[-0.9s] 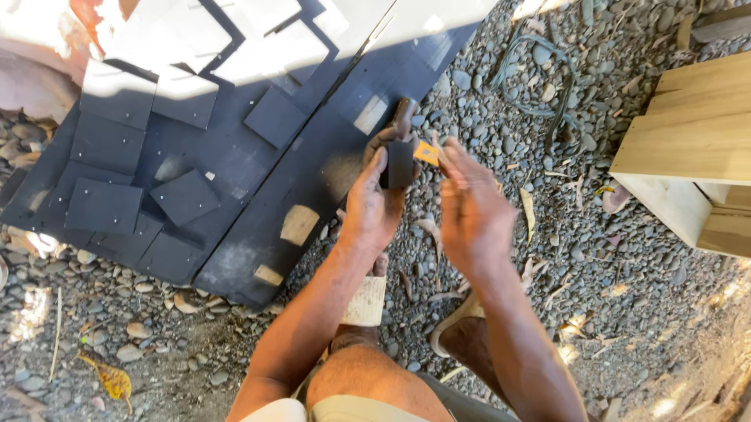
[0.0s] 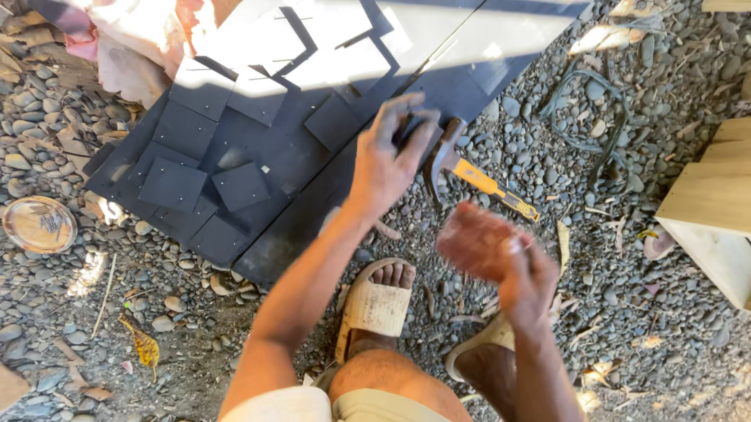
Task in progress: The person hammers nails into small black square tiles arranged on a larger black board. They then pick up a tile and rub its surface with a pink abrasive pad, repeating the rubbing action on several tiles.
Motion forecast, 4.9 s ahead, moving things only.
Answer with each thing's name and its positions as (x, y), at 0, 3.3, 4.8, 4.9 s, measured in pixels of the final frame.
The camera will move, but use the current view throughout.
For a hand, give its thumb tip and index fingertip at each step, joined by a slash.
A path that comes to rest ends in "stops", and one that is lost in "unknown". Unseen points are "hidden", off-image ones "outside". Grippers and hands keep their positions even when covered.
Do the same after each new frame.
pink abrasive pad: (479, 241) (595, 124) (540, 257) (541, 241)
small black square tile: hidden outside (446, 181) (447, 183)
left hand: (431, 124)/(425, 100) outside (451, 173)/(449, 155) (454, 176)/(452, 155)
right hand: (509, 240)/(486, 224) (618, 119)/(625, 120) (559, 251)/(558, 219) (563, 240)/(565, 218)

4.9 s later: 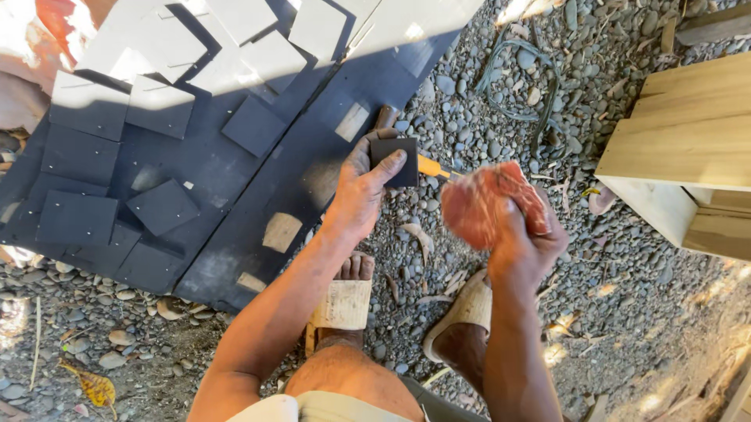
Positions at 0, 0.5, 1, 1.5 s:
pink abrasive pad: (487, 205) (437, 204) (424, 216) (437, 206)
small black square tile: (394, 162) (401, 165) (400, 162) (393, 178)
left hand: (399, 154)/(395, 134) (411, 158)/(402, 139) (415, 158)/(398, 128) (399, 148)/(389, 147)
right hand: (506, 201)/(506, 181) (437, 203)/(430, 174) (440, 221)/(432, 195) (466, 202)/(455, 177)

